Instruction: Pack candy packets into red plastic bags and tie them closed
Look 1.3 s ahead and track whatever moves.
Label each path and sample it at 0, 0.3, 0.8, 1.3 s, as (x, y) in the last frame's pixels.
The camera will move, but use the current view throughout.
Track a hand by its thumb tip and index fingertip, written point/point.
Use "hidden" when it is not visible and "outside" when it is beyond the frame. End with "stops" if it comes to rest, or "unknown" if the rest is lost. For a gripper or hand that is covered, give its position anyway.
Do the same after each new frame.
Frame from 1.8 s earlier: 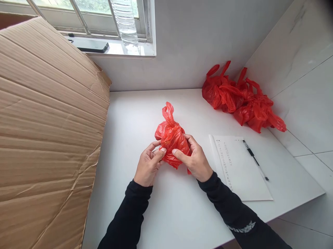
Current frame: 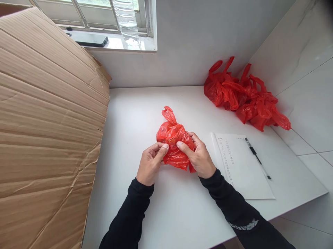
left hand: (170, 145)/(170, 151) (168, 145)/(169, 151) (169, 145)/(165, 146) (166, 145)/(165, 147)
right hand: (178, 143)/(180, 137) (176, 147)/(179, 136) (175, 151)/(177, 138) (174, 152)/(176, 139)

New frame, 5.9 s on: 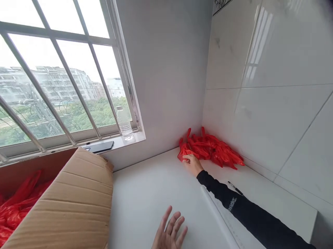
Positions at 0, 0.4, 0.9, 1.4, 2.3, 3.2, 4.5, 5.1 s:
tied red plastic bag with long handles: (185, 153) (168, 233) (177, 224) (181, 222) (180, 220) (173, 211) (177, 213) (179, 219)
right hand: (183, 160)/(183, 158) (183, 196)/(181, 193) (183, 202)/(179, 203) (185, 200)/(182, 200) (183, 203)/(181, 202) (181, 211)/(180, 199) (183, 203)/(181, 201) (184, 202)/(182, 200)

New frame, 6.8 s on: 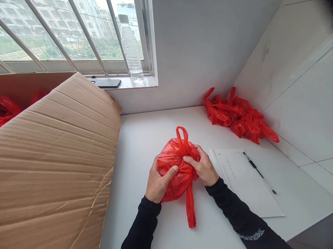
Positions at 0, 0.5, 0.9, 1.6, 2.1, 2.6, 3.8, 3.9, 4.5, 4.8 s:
tied red plastic bag with long handles: (176, 169) (177, 168) (177, 168) (178, 173) (180, 174) (181, 175) stops
left hand: (175, 165)/(171, 154) (177, 167)/(171, 155) (177, 166)/(172, 154) (173, 164)/(175, 166) (176, 164)/(175, 165) (178, 165)/(176, 166) (176, 164)/(175, 168) (175, 164)/(174, 169) (173, 167)/(172, 170) (176, 167)/(174, 168)
right hand: (185, 155)/(187, 148) (186, 154)/(187, 149) (186, 154)/(186, 147) (187, 153)/(184, 156) (185, 155)/(182, 156) stops

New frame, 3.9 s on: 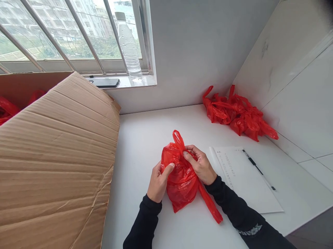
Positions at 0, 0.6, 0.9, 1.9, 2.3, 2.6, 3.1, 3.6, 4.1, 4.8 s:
tied red plastic bag with long handles: (180, 175) (180, 175) (180, 175) (181, 173) (181, 172) (179, 173) (178, 172) (178, 171) (178, 172) (176, 169)
left hand: (175, 163)/(174, 167) (173, 165)/(172, 168) (176, 165)/(174, 166) (171, 160)/(171, 151) (180, 166)/(174, 151) (177, 167)/(172, 151) (177, 164)/(170, 155) (174, 163)/(168, 151) stops

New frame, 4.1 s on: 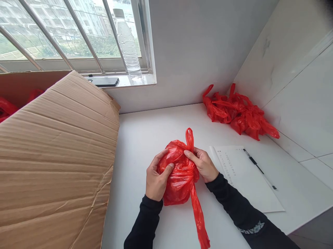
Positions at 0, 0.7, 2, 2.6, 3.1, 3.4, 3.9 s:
tied red plastic bag with long handles: (178, 172) (176, 169) (176, 170) (176, 170) (178, 169) (177, 168) (161, 169)
left hand: (174, 162)/(169, 151) (176, 164)/(167, 150) (173, 164)/(167, 147) (172, 162)/(161, 144) (171, 160)/(172, 153) (168, 159)/(166, 152) (155, 158)/(159, 162)
right hand: (186, 151)/(183, 153) (186, 150)/(185, 152) (186, 150)/(183, 152) (185, 152)/(184, 151) (185, 152)/(182, 148) (185, 152)/(188, 144) (181, 177)/(169, 164)

